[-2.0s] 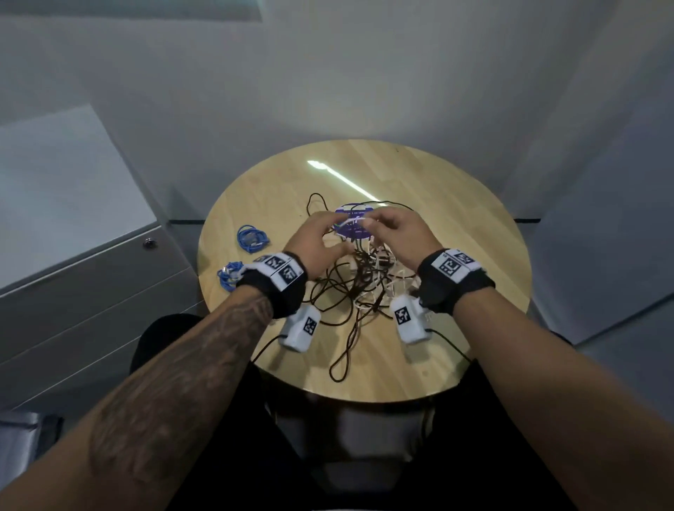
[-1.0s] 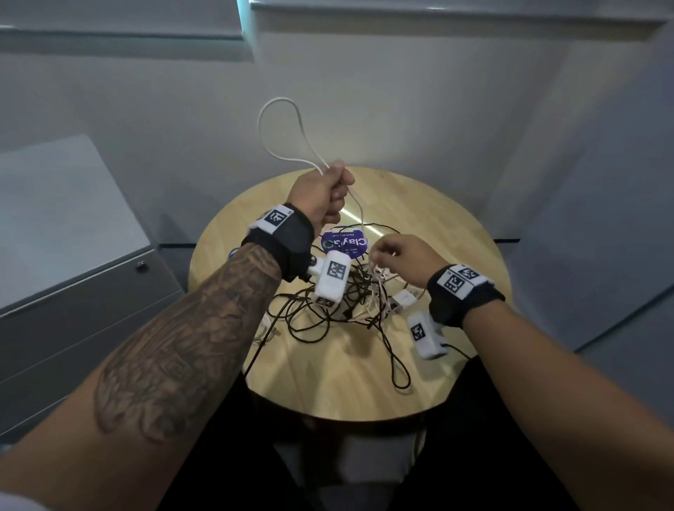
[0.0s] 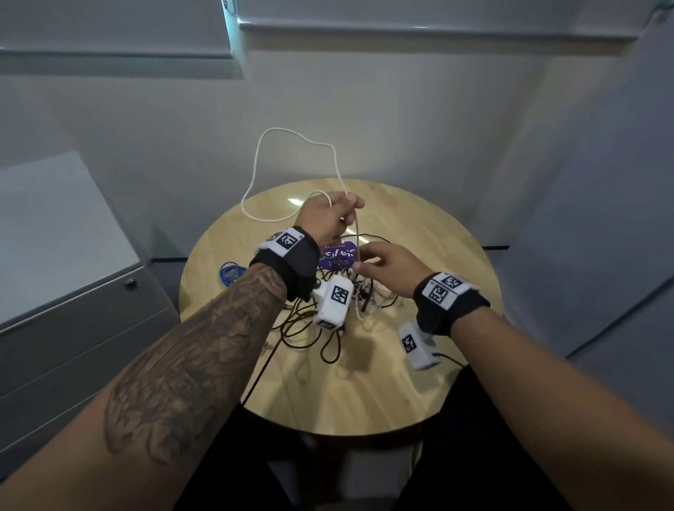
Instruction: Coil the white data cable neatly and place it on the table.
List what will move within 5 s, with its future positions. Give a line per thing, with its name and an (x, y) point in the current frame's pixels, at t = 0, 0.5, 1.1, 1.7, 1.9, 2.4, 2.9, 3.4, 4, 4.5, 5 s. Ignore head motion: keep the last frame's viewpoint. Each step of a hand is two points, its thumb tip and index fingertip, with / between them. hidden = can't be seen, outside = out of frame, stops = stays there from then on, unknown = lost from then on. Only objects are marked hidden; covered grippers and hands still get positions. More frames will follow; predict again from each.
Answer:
white data cable: (298, 169) (292, 147) (351, 206) (361, 192) (350, 204) (304, 168) (362, 223) (332, 237) (319, 237) (318, 209) (339, 217)
tangle of black and white cables: (329, 308) (330, 295) (351, 282) (358, 286) (355, 279) (336, 300) stops
left hand: (350, 198)/(361, 208) (347, 168)/(357, 179) (362, 246)/(360, 240) (372, 249)/(372, 251) (354, 223)/(356, 227) (324, 156)/(335, 163) (383, 246)/(377, 249) (347, 203)/(363, 210) (302, 205)/(307, 200) (312, 191)/(320, 187) (336, 210)/(346, 212)
right hand: (354, 266)/(352, 260) (352, 251)/(349, 251) (367, 220)/(363, 227) (397, 164)/(391, 163) (360, 218)/(364, 217) (373, 283)/(378, 287) (367, 206)/(341, 203) (358, 196)/(354, 206) (332, 266)/(339, 282) (330, 236)/(331, 247) (358, 217)/(345, 225)

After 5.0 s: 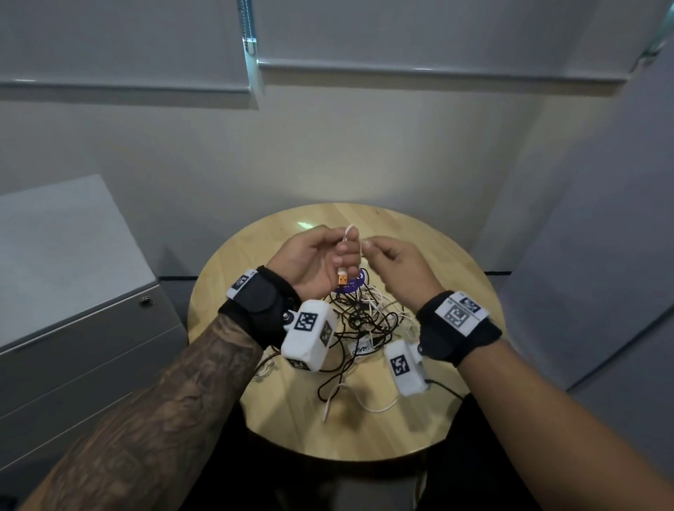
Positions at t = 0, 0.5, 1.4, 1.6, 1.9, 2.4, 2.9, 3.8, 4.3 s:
white data cable: (349, 242) (324, 244) (343, 270) (350, 261) (321, 248) (340, 253) (341, 265) (338, 294) (345, 311)
left hand: (346, 236)/(356, 238) (323, 234)/(333, 234) (340, 263)/(354, 268) (347, 252)/(368, 260) (311, 227)/(323, 223) (336, 246)/(349, 253) (342, 265)/(349, 279) (341, 278)/(335, 290) (340, 294)/(341, 303)
right hand: (366, 243)/(354, 250) (353, 261)/(355, 276) (356, 250)/(355, 263) (371, 231)/(366, 243) (334, 288)/(331, 304) (363, 245)/(354, 256) (345, 276)/(349, 289) (352, 290)/(357, 297) (363, 292)/(357, 299)

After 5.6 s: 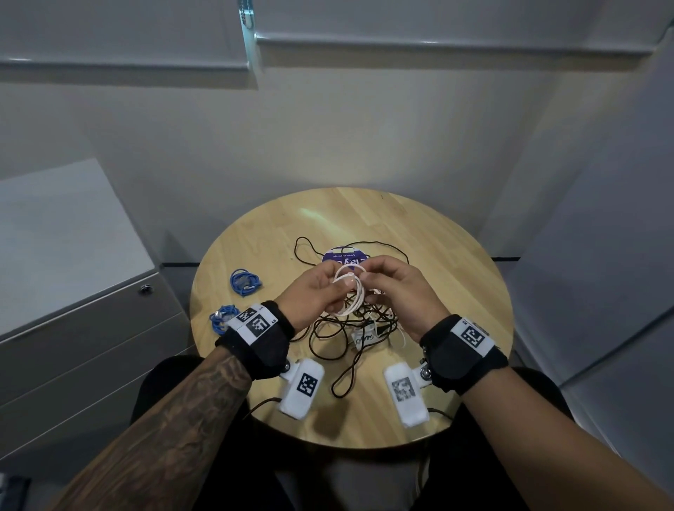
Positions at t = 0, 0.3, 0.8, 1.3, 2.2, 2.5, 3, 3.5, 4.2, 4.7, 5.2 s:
white data cable: (351, 291) (350, 294) (362, 287) (352, 264) (279, 296) (278, 296) (278, 296) (278, 296) hidden hidden hidden
white data cable: hidden hidden hidden hidden (392, 291) (385, 284) (388, 273) (399, 217) (430, 184) (397, 192) (418, 165)
tangle of black and white cables: (353, 327) (353, 327) (353, 327) (353, 327) (353, 327) (353, 327) (373, 280) (387, 287) (359, 305) stops
left hand: (354, 281)/(352, 280) (352, 272)/(345, 285) (353, 274)/(350, 283) (340, 259)/(343, 263) (275, 290)/(275, 289) (300, 276)/(299, 269) (384, 284)/(386, 263) (388, 264)/(390, 269) (370, 218)/(380, 226) (387, 224)/(387, 230) (364, 219)/(369, 230)
right hand: (363, 278)/(357, 274) (363, 264)/(354, 256) (385, 246)/(370, 251) (356, 260)/(355, 262) (355, 319)/(354, 320) (381, 290)/(388, 288) (391, 267)/(389, 260) (419, 189)/(413, 178) (458, 125)/(442, 121) (397, 162)/(410, 184) (444, 136)/(445, 132)

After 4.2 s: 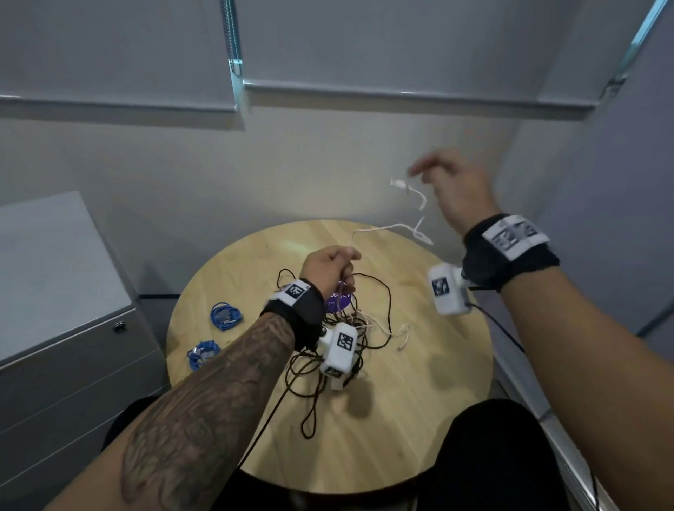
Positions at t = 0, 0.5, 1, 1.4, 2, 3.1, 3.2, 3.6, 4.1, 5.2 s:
white data cable: (405, 223) (375, 230) (394, 206) (371, 240) (364, 257) (313, 301) (312, 293) (315, 277) (339, 280) (328, 303)
left hand: (350, 253)/(360, 262) (367, 259)/(366, 266) (344, 255)/(350, 265) (354, 230)/(361, 242) (354, 235)/(359, 242) (300, 266)/(311, 261) (302, 265)/(313, 260) (308, 254)/(319, 251) (332, 279)/(344, 278) (316, 284)/(326, 285)
right hand: (428, 171)/(413, 168) (375, 203)/(387, 222) (416, 180)/(417, 177) (379, 236)/(394, 213) (356, 226)/(358, 236) (321, 323)/(323, 340) (321, 315)/(320, 331) (332, 297)/(329, 307) (355, 285)/(346, 289) (352, 305)/(341, 323)

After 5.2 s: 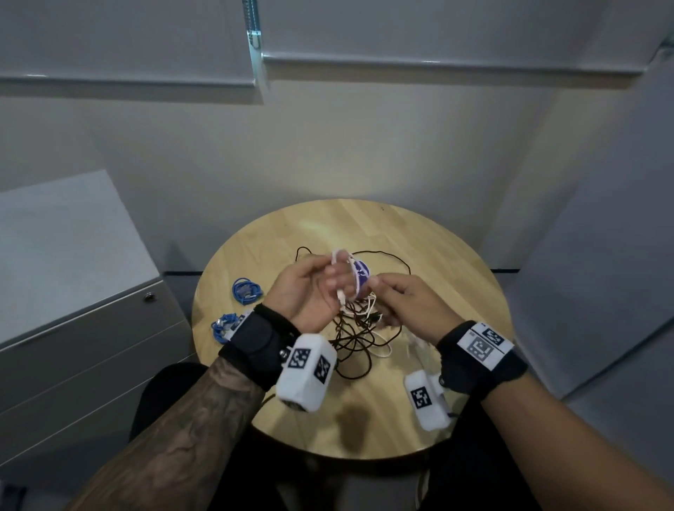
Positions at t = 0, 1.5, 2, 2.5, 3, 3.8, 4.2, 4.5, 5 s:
white data cable: (348, 276) (347, 298) (310, 278) (359, 307) (349, 312) (348, 335) (344, 323) (346, 321) (341, 315)
left hand: (335, 258)/(345, 258) (346, 285)/(356, 304) (280, 244)/(293, 240) (364, 293)/(361, 324) (343, 288)/(337, 311) (351, 316)/(344, 340) (332, 305)/(331, 321) (333, 304)/(330, 316) (325, 296)/(330, 314)
right hand: (370, 280)/(359, 297) (356, 289)/(359, 304) (346, 327)/(355, 345) (374, 274)/(369, 277) (347, 322)/(352, 323) (358, 349)/(344, 343) (361, 327)/(354, 326) (368, 315)/(360, 309) (343, 323)/(342, 301)

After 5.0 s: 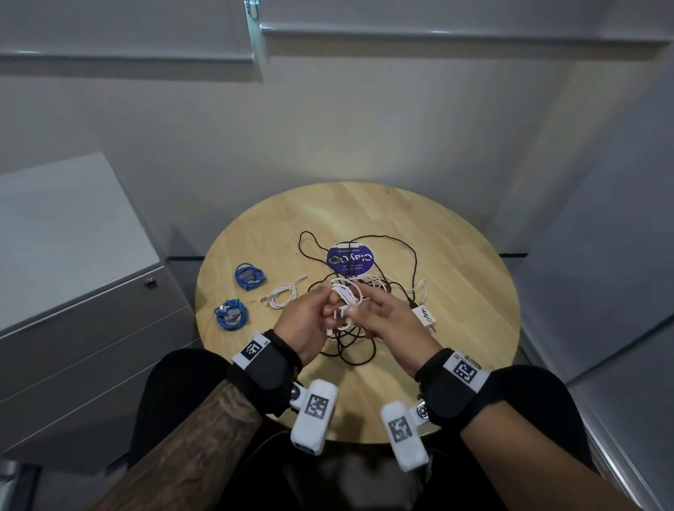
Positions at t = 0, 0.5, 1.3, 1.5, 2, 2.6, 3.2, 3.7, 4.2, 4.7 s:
white data cable: (345, 301) (352, 301) (356, 303) (358, 296) (365, 296) (352, 290) (354, 293) (344, 290) (321, 273) (303, 260)
left hand: (329, 282)/(334, 301) (360, 316)/(367, 305) (366, 297)/(363, 311) (371, 288)/(358, 307) (364, 289)/(357, 299) (347, 270)/(354, 284) (355, 276)/(356, 297) (340, 277)/(340, 270) (317, 257)/(322, 255) (303, 251)/(302, 252)
right hand: (348, 310)/(347, 288) (350, 293)/(359, 301) (366, 290)/(375, 296) (372, 281)/(377, 288) (386, 262)/(371, 265) (368, 289)/(363, 281) (365, 283)/(351, 290) (356, 295)/(347, 298) (341, 290)/(344, 293) (374, 284)/(371, 277)

